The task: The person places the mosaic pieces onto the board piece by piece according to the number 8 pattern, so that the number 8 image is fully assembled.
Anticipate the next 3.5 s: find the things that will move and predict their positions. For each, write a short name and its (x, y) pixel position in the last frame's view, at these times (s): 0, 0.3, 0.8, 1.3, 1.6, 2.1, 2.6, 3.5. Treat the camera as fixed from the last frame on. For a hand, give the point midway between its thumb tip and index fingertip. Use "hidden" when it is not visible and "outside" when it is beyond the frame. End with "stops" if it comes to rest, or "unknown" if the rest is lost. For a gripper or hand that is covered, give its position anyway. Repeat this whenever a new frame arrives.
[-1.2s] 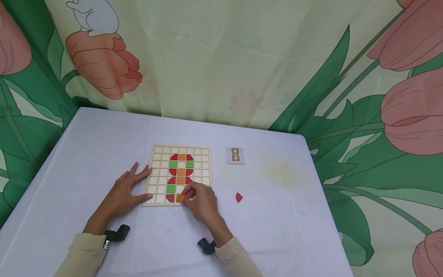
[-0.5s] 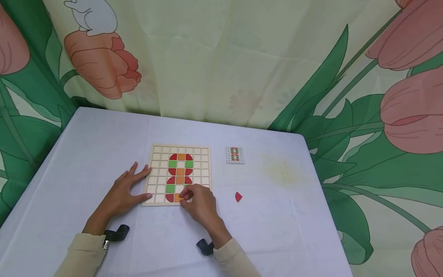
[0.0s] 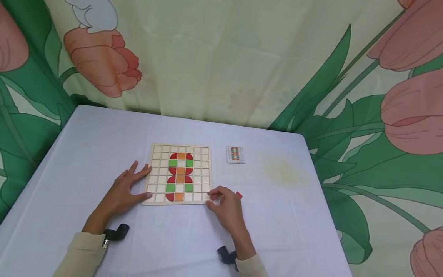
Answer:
red quarter-circle mosaic tile: (239, 195) (239, 196) (239, 196) (236, 197) (228, 197) (215, 198) (191, 196) (187, 197)
right hand: (208, 200) (228, 200) (239, 199) (238, 200) (239, 200) (218, 197) (194, 196) (190, 196)

